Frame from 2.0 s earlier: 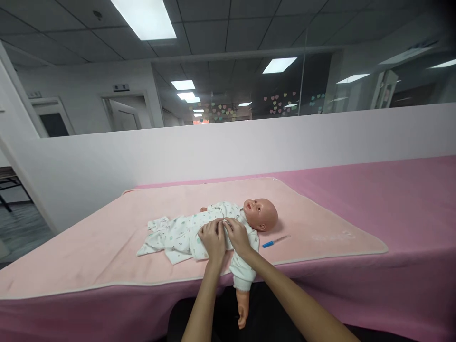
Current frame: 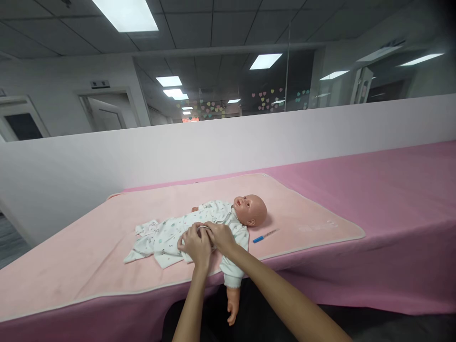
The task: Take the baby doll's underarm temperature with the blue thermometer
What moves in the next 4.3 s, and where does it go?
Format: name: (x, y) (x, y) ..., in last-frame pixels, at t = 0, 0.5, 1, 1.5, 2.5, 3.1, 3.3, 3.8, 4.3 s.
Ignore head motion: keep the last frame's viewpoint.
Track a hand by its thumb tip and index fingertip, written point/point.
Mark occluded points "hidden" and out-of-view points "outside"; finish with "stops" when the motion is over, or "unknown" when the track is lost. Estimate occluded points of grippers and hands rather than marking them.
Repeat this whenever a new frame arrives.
left hand: (201, 229)/(205, 227) (200, 228)/(203, 226) (197, 230)/(202, 227) (201, 230)/(203, 228) (198, 228)/(196, 225) (188, 238)/(183, 233) (179, 241)/(181, 233) (227, 214)/(226, 217) (216, 204)/(212, 210)
right hand: (206, 230)/(205, 229) (205, 228)/(205, 230) (206, 226)/(205, 226) (208, 225)/(204, 225) (208, 225)/(205, 226) (215, 228)/(209, 228) (248, 231)/(237, 230) (284, 232)/(278, 229) (283, 231)/(282, 236)

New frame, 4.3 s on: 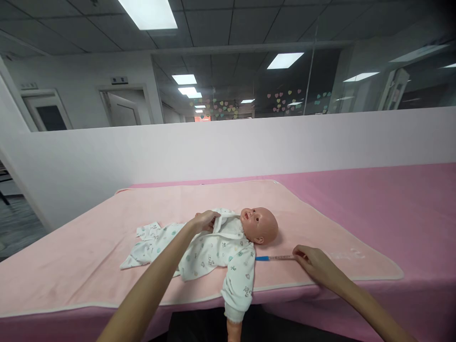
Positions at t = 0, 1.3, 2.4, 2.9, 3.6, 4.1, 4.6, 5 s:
left hand: (221, 213)/(217, 220) (207, 222)/(209, 217) (216, 209)/(213, 219) (216, 211)/(211, 219) (215, 211)/(212, 217) (215, 211)/(212, 215) (212, 210)/(212, 212) (237, 232)/(237, 227)

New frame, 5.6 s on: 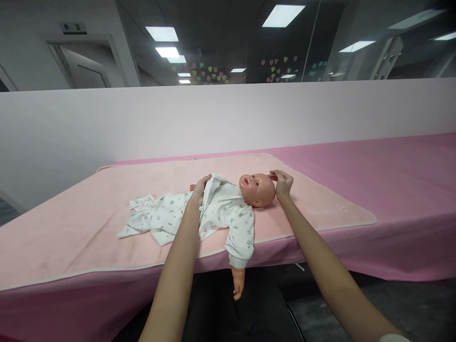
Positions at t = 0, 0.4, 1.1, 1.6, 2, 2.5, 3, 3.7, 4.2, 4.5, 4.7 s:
blue-capped thermometer: hidden hidden (255, 186) (269, 217) stops
left hand: (212, 177)/(214, 183) (212, 177)/(217, 181) (235, 188)/(232, 193) (232, 183)/(225, 193) (234, 187)/(233, 192) (234, 185)/(232, 189) (231, 187)/(228, 194) (229, 190)/(230, 192) (227, 186)/(227, 192) (229, 187)/(228, 194) (232, 196)/(232, 194)
right hand: (277, 172)/(272, 175) (219, 186)/(221, 189) (286, 193)/(273, 200) (286, 215)/(288, 228) (283, 216)/(291, 229) (230, 192)/(226, 195) (230, 193)/(229, 192) (231, 192)/(229, 194) (232, 196)/(227, 195) (234, 194)/(229, 194) (236, 193)/(230, 192)

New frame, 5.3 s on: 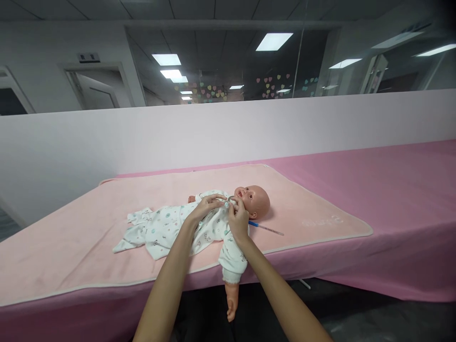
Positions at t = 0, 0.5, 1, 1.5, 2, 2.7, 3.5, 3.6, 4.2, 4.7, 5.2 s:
left hand: (225, 203)/(228, 199) (220, 220)/(222, 203) (211, 212)/(213, 207) (181, 214)/(182, 213) (208, 218)/(211, 211) (208, 218)/(211, 216) (191, 226)/(186, 219) (196, 229)/(194, 220) (198, 231)/(196, 224) stops
right hand: (232, 204)/(230, 200) (221, 215)/(215, 210) (222, 211)/(220, 213) (222, 212)/(218, 210) (214, 214)/(213, 212) (216, 214)/(213, 213) (204, 222)/(199, 212) (199, 224)/(193, 217) (200, 225)/(196, 225) stops

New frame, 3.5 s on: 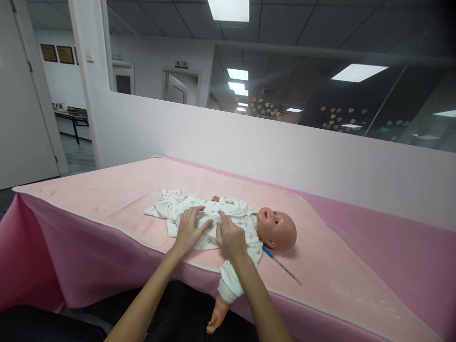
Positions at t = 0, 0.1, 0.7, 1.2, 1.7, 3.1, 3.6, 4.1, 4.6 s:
left hand: (208, 220)/(206, 212) (212, 224)/(213, 216) (212, 228)/(213, 220) (212, 224)/(214, 220) (211, 225)/(213, 220) (213, 224)/(214, 223) (196, 216)/(194, 214) (208, 219)/(208, 216) (199, 193)/(199, 188)
right hand: (221, 223)/(220, 211) (216, 221)/(213, 212) (217, 223)/(213, 221) (218, 221)/(214, 221) (218, 222)/(214, 221) (218, 222)/(214, 222) (226, 217)/(222, 217) (229, 217)/(228, 221) (233, 216)/(235, 209)

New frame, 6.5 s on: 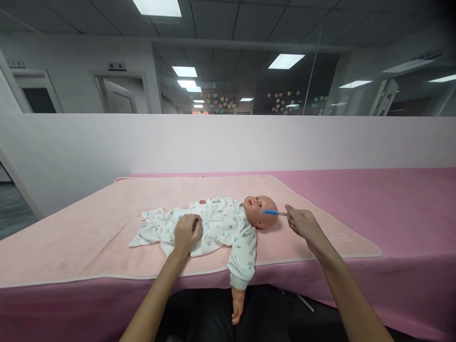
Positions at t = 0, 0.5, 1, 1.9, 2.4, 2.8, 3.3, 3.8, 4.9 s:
blue-capped thermometer: (279, 214) (264, 212) (287, 213) (285, 206) (268, 219) (262, 238) (281, 230) (306, 219) (258, 236)
right hand: (282, 207)/(295, 226) (274, 206)/(289, 226) (273, 204)/(290, 224) (273, 203)/(287, 225) (270, 206)/(287, 232) (272, 207)/(288, 236) (271, 207)/(285, 234) (271, 208)/(286, 235) (269, 205)/(282, 230)

